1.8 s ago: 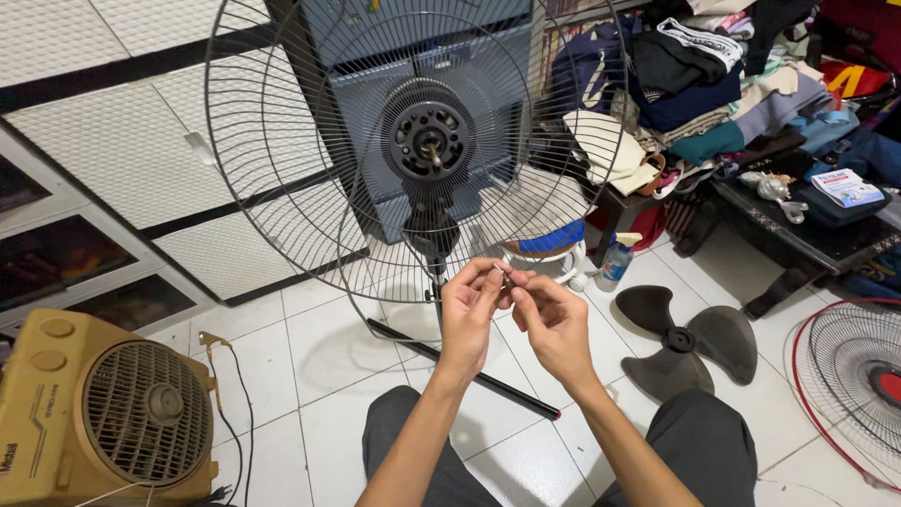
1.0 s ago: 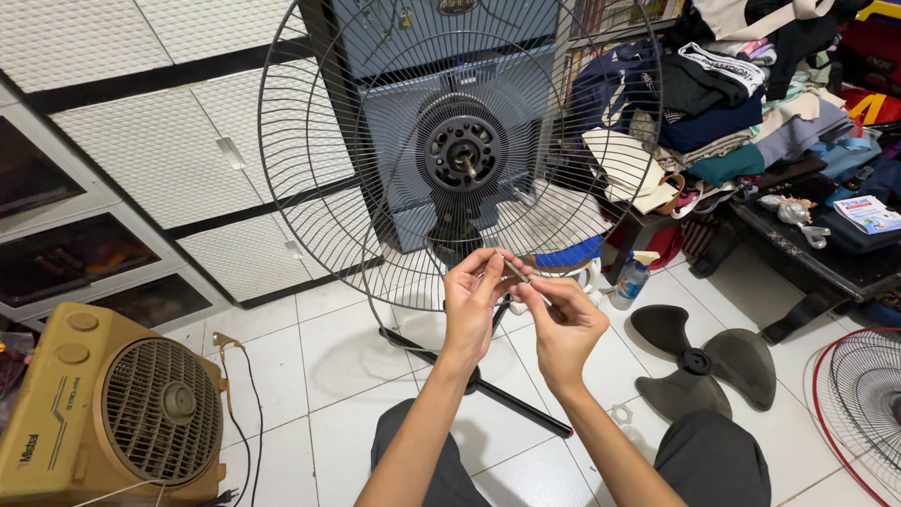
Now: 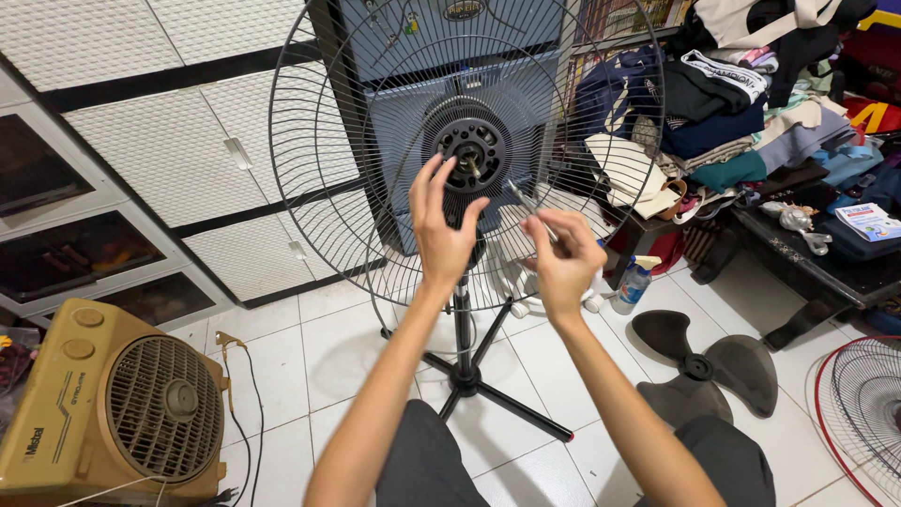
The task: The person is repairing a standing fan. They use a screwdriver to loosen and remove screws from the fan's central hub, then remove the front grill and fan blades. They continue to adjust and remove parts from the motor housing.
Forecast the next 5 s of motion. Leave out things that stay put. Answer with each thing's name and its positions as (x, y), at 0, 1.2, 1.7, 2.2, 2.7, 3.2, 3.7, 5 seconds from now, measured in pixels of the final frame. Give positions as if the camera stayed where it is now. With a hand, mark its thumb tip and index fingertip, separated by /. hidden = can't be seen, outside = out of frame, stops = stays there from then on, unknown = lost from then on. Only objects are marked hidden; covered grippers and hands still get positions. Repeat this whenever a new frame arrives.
small screwdriver with metal shaft: (536, 214) (513, 173) (508, 174) (507, 175) (505, 174) (507, 170) (504, 156) (499, 163)
small silver screw: (510, 183) (493, 154) (492, 152) (491, 152) (493, 153) (492, 152) hidden hidden
left hand: (482, 199)/(451, 164) (469, 171)/(472, 155) (468, 169)/(471, 155) (469, 169)/(470, 158) (469, 172)/(462, 148) stops
right hand: (533, 225)/(537, 217) (511, 175)/(510, 168) (506, 180)/(508, 175) (500, 176)/(503, 172) (501, 177)/(504, 173) (501, 166)/(506, 165) (509, 153)/(507, 150) (503, 171)/(505, 161)

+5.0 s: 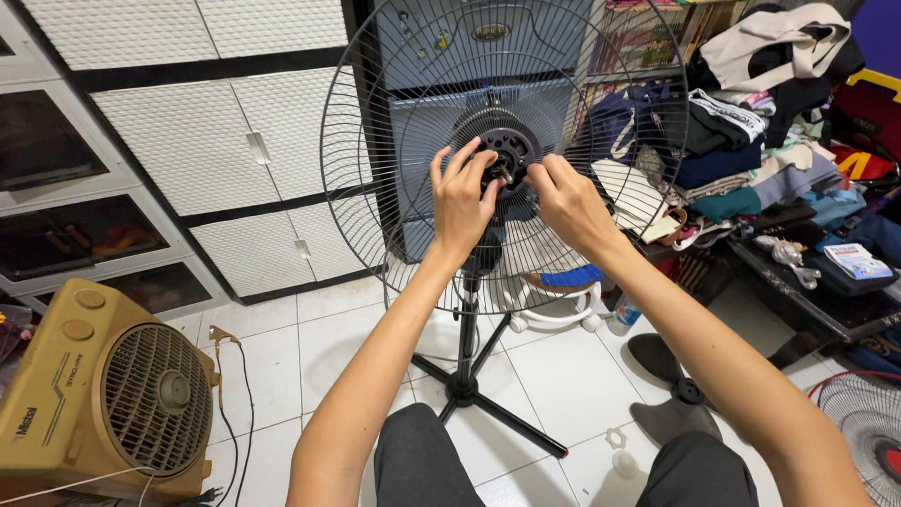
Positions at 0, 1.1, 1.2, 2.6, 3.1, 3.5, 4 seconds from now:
right hand: (530, 183)/(533, 173) (527, 183)/(535, 161) (537, 192)/(532, 173) (532, 182)/(551, 184) (539, 192)/(541, 181) (543, 187)/(544, 177) (534, 186)/(539, 162)

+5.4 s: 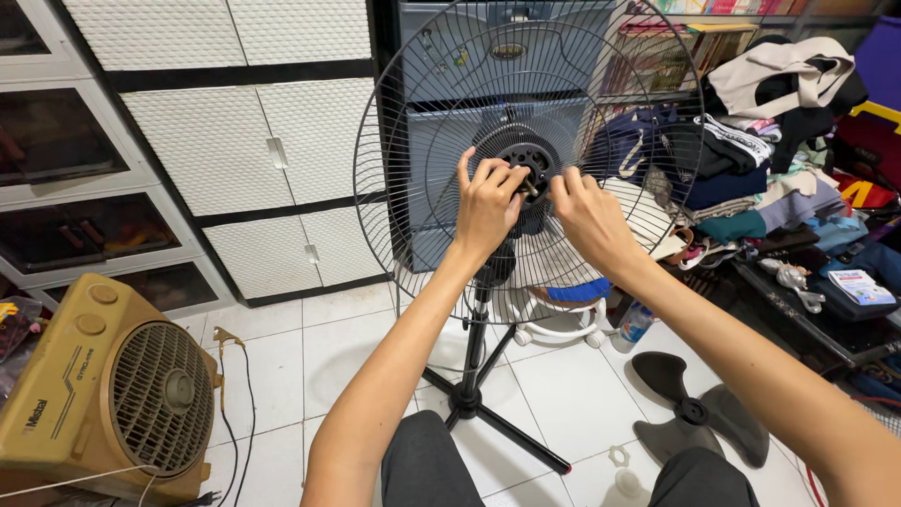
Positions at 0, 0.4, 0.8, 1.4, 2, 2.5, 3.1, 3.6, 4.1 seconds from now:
right hand: (555, 197)/(565, 190) (548, 197)/(565, 192) (550, 194)/(569, 193) (560, 194)/(582, 200) (556, 201)/(559, 190) (556, 191)/(575, 195) (551, 191)/(567, 192) (547, 193)/(564, 200) (548, 197)/(564, 200)

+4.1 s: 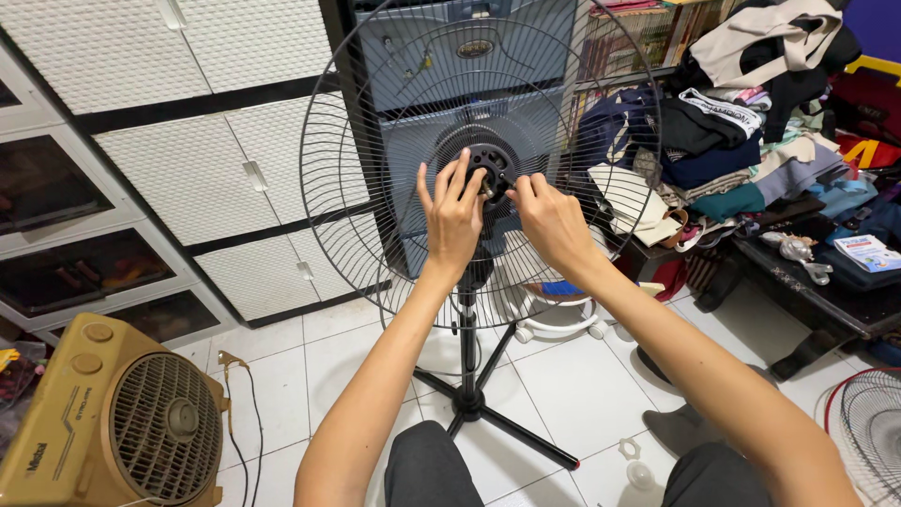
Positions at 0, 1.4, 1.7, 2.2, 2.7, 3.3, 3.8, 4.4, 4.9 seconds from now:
small screwdriver with metal shaft: (511, 187) (480, 214) (473, 202) (471, 197) hidden hidden hidden (462, 205) (598, 295)
left hand: (481, 196)/(480, 170) (474, 215)/(451, 150) (474, 215)/(457, 146) (473, 210)/(455, 148) (477, 190)/(476, 172) (478, 185)/(479, 167) (476, 188)/(481, 170) (477, 192)/(480, 166) (495, 306)/(485, 287)
right hand: (509, 195)/(525, 197) (487, 231)/(483, 214) (477, 218)/(472, 198) (481, 217)/(470, 194) (470, 220)/(468, 205) (466, 216)/(466, 198) (476, 209)/(480, 200) (464, 208)/(482, 208) (593, 298)/(596, 288)

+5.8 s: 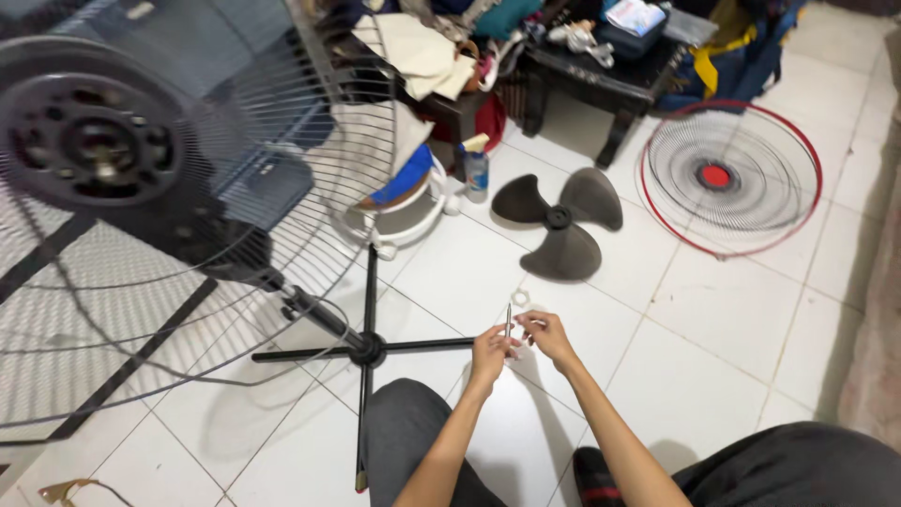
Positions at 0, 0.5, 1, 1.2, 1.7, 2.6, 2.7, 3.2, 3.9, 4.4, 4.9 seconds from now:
small screwdriver with metal shaft: (508, 325) (495, 330) (472, 323) (471, 322) (472, 314) (461, 317) (461, 316) (458, 318) (453, 319) (445, 320) (372, 277)
small silver screw: hidden hidden hidden hidden hidden (463, 296) (462, 296) (461, 299) (453, 298) (443, 300) (355, 249)
left hand: (508, 339)/(511, 325) (498, 337)/(504, 333) (475, 333)/(482, 330) (474, 332)/(480, 327) (476, 325)/(479, 319) (465, 325)/(464, 315) (465, 325)/(463, 315) (461, 327)/(462, 317) (457, 330)/(458, 319) (448, 330)/(451, 320) (387, 287)/(386, 276)
right hand: (522, 321)/(518, 322) (525, 362)/(521, 356) (515, 363)/(513, 354) (512, 362)/(512, 360) (508, 304)/(504, 303) (467, 292)/(463, 286) (467, 293)/(464, 287) (466, 297)/(462, 290) (458, 300)/(451, 298) (471, 290)/(458, 288) (409, 307)/(421, 275)

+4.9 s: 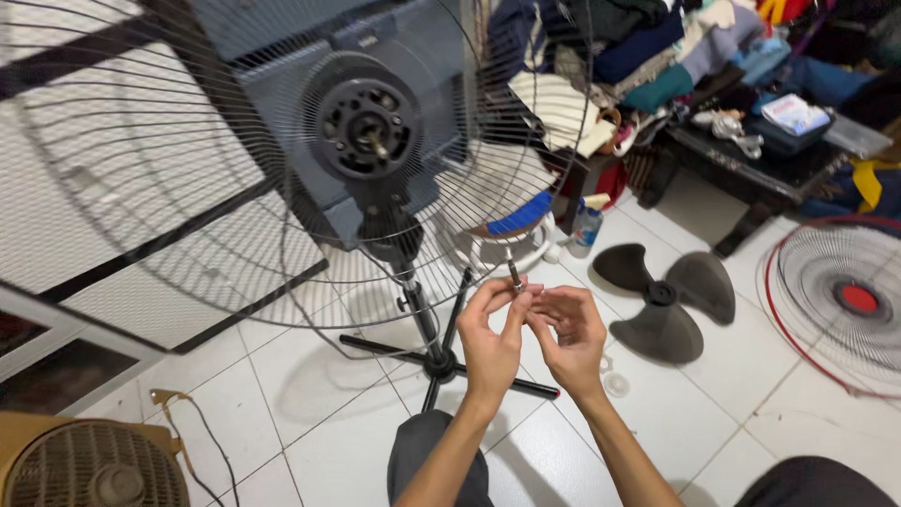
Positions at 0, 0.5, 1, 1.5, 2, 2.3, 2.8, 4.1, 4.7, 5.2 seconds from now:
small screwdriver with metal shaft: (515, 277) (465, 173) (408, 137) (407, 133) (406, 135) (404, 136) (393, 133) (358, 103) (365, 107) (367, 105)
small silver screw: (508, 251) (444, 123) (362, 105) (360, 101) (357, 101) (358, 106) (356, 103) hidden hidden hidden
left hand: (527, 290)/(525, 281) (421, 198)/(402, 184) (374, 142)/(368, 122) (376, 141)/(369, 126) (375, 147)/(351, 104) (376, 146)/(357, 104) (374, 146)/(356, 104) (370, 146)/(353, 113) stops
right hand: (528, 316)/(548, 290) (474, 207)/(478, 182) (428, 158)/(424, 143) (425, 153)/(423, 136) (421, 156)/(417, 135) (418, 156)/(413, 134) (407, 159)/(402, 135) (379, 125)/(373, 104) (381, 111)/(384, 96) (384, 120)/(391, 112)

